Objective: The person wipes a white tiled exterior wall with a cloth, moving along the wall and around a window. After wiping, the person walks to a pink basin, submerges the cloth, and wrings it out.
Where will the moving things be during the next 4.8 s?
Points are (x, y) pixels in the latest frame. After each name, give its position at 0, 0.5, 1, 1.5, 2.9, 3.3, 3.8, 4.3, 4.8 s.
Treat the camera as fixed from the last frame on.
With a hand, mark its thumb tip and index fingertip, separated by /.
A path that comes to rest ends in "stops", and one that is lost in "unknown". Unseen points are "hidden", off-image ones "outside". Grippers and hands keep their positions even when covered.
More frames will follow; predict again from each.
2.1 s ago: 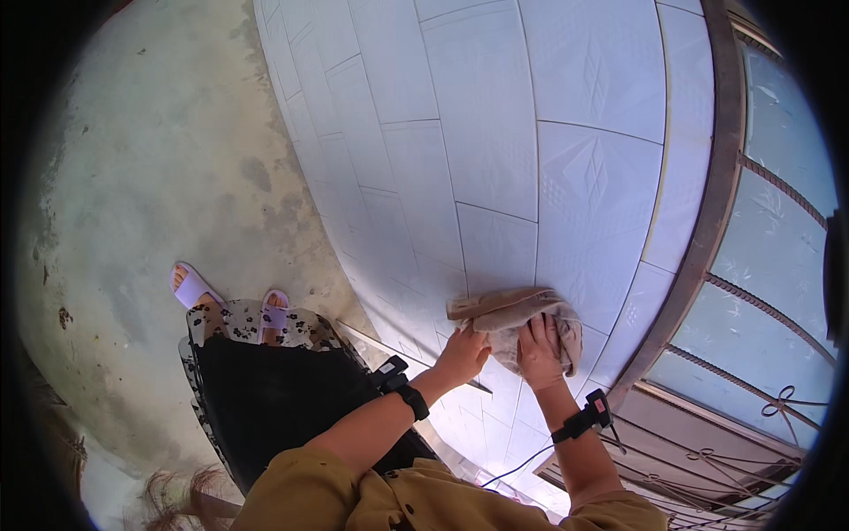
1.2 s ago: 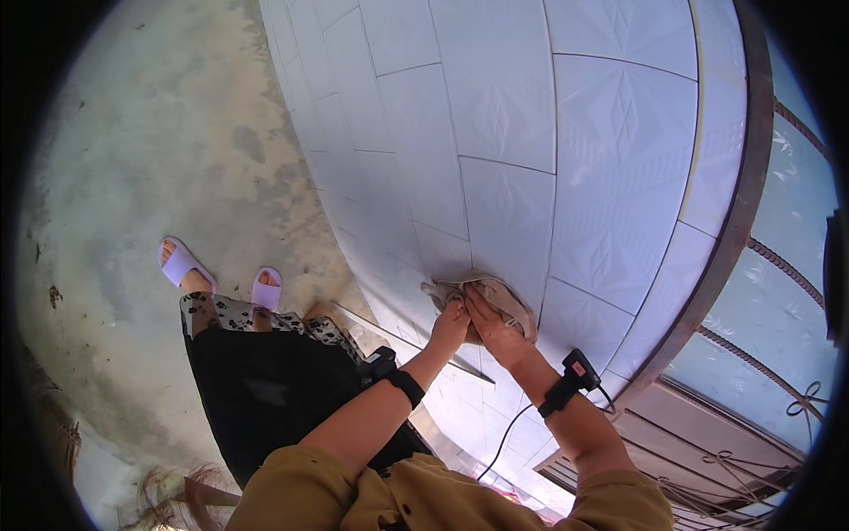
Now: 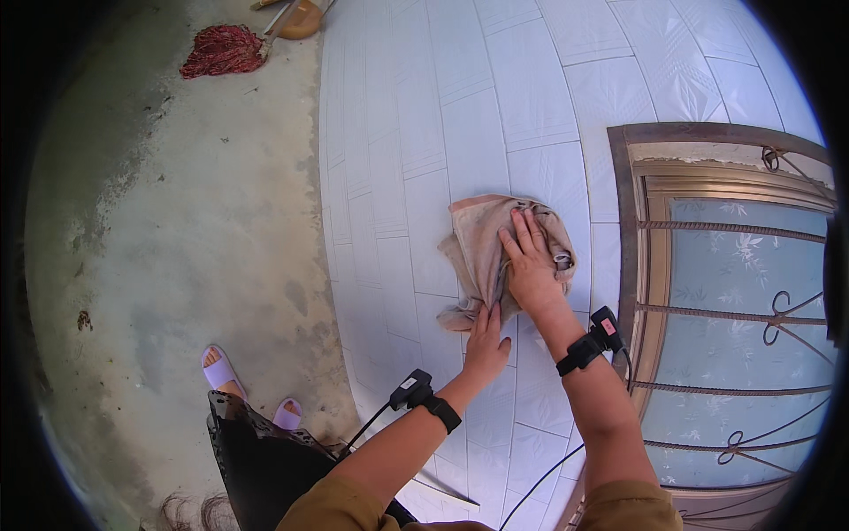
beige-grey cloth: (501, 252) (515, 267) (411, 226) (374, 123) (310, 170) (325, 123) (357, 58) outside (323, 40)
left hand: (506, 338)/(493, 302) (497, 358)/(496, 315) (389, 275)/(386, 253) (396, 239)/(382, 216) (277, 149)/(276, 149) (273, 113)/(272, 117) (315, 27)/(313, 30) outside (289, 6)/(289, 10)
right hand: (518, 260)/(506, 232) (514, 262)/(513, 240) (421, 250)/(407, 228) (381, 139)/(372, 122) (336, 153)/(320, 156) (350, 120)/(336, 119) (375, 61)/(359, 60) outside (340, 36)/(331, 38)

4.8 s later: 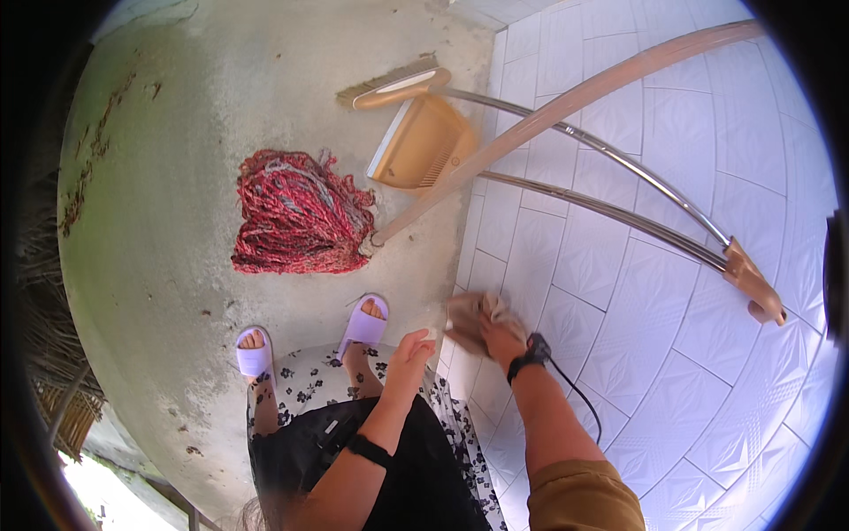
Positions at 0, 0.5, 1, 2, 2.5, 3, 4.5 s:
beige-grey cloth: (480, 320) (697, 251) (730, 515) hidden hidden hidden hidden
left hand: (426, 343)/(427, 329) (545, 476)/(555, 436) (719, 530)/(728, 502) unknown
right hand: (509, 337)/(494, 320) (702, 294)/(705, 245) (723, 526)/(747, 495) unknown

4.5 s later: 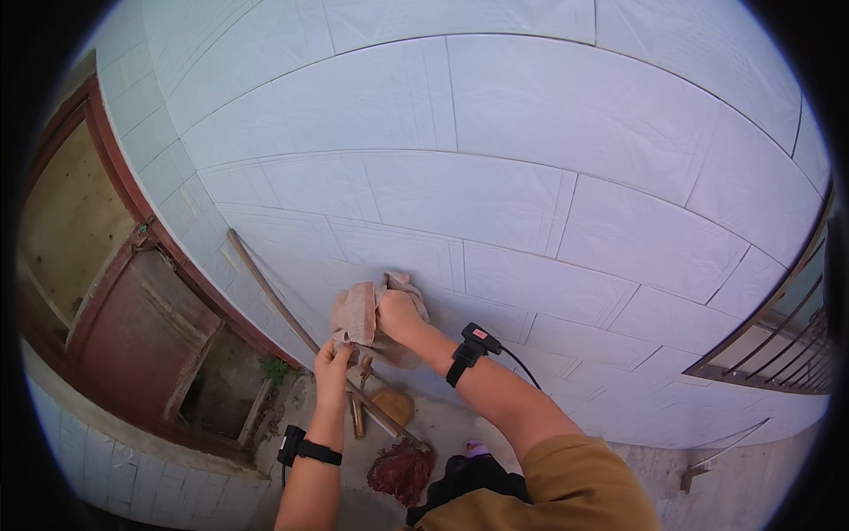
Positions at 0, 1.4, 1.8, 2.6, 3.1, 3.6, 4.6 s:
beige-grey cloth: (371, 316) (671, 357) (651, 250) (800, 125) (338, 36) hidden (278, 145)
left hand: (347, 342)/(350, 341) (630, 371)/(626, 338) (500, 294)/(491, 280) (681, 195)/(706, 128) (412, 39)/outside outside (316, 327)/(315, 295)
right hand: (374, 310)/(374, 302) (689, 354)/(702, 330) (618, 260)/(627, 230) unknown

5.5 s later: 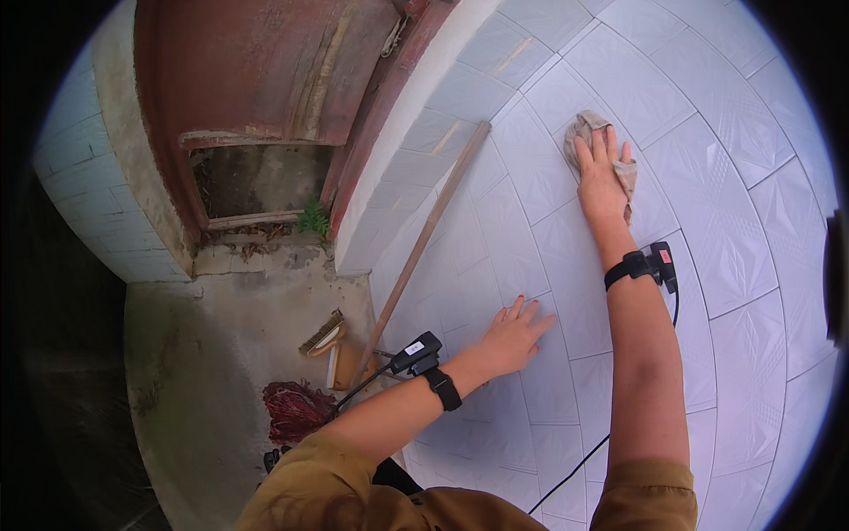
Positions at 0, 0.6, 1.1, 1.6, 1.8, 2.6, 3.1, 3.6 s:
beige-grey cloth: (597, 157) (499, 338) outside outside outside hidden hidden outside
left hand: (531, 346)/(549, 316) (433, 427)/(444, 416) (405, 519)/(419, 509) outside outside unknown
right hand: (595, 168)/(583, 142) (497, 354)/(482, 351) outside outside outside unknown

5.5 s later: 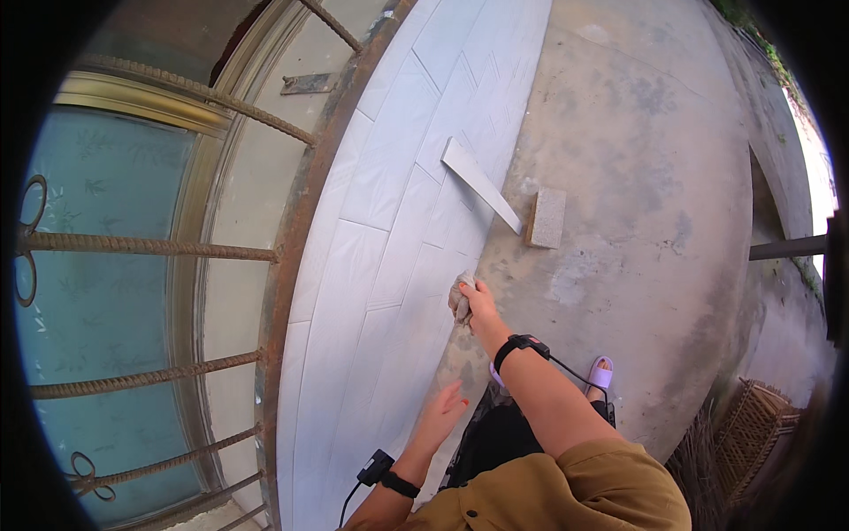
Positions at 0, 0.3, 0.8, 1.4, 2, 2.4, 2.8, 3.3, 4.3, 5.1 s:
beige-grey cloth: (460, 299) (426, 283) (432, 111) (801, 354) (811, 175) (806, 182) hidden hidden hidden hidden
left hand: (465, 403)/(459, 382) (439, 393)/(444, 380) (454, 385)/(461, 370) (763, 268)/(753, 259) (771, 98)/(768, 102) unknown
right hand: (460, 285)/(461, 281) (428, 262)/(430, 260) (471, 81)/(442, 86) (813, 347)/(807, 337) unknown

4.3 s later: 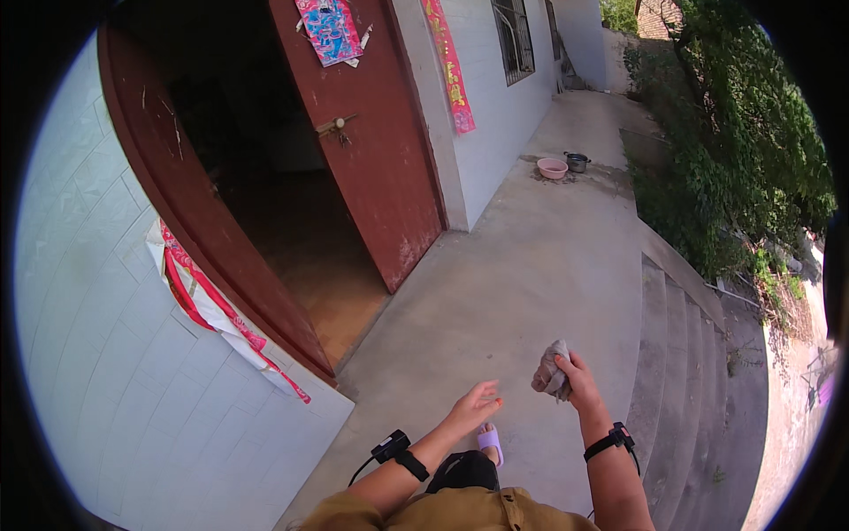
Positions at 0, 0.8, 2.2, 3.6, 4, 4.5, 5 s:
beige-grey cloth: (553, 370) (584, 198) (564, 123) (549, 145) (555, 159) (559, 152) (560, 127)
left hand: (499, 399)/(496, 383) (583, 196)/(580, 197) (563, 119)/(564, 123) (554, 145)/(552, 148) (559, 160)/(558, 163) (562, 155)/(561, 155) (562, 129)/(562, 129)
right hand: (561, 358)/(558, 357) (587, 193)/(584, 194) (603, 152)/(605, 154) (591, 161)/(593, 162) (589, 167)/(591, 165) (594, 159)/(594, 160) (600, 131)/(601, 131)

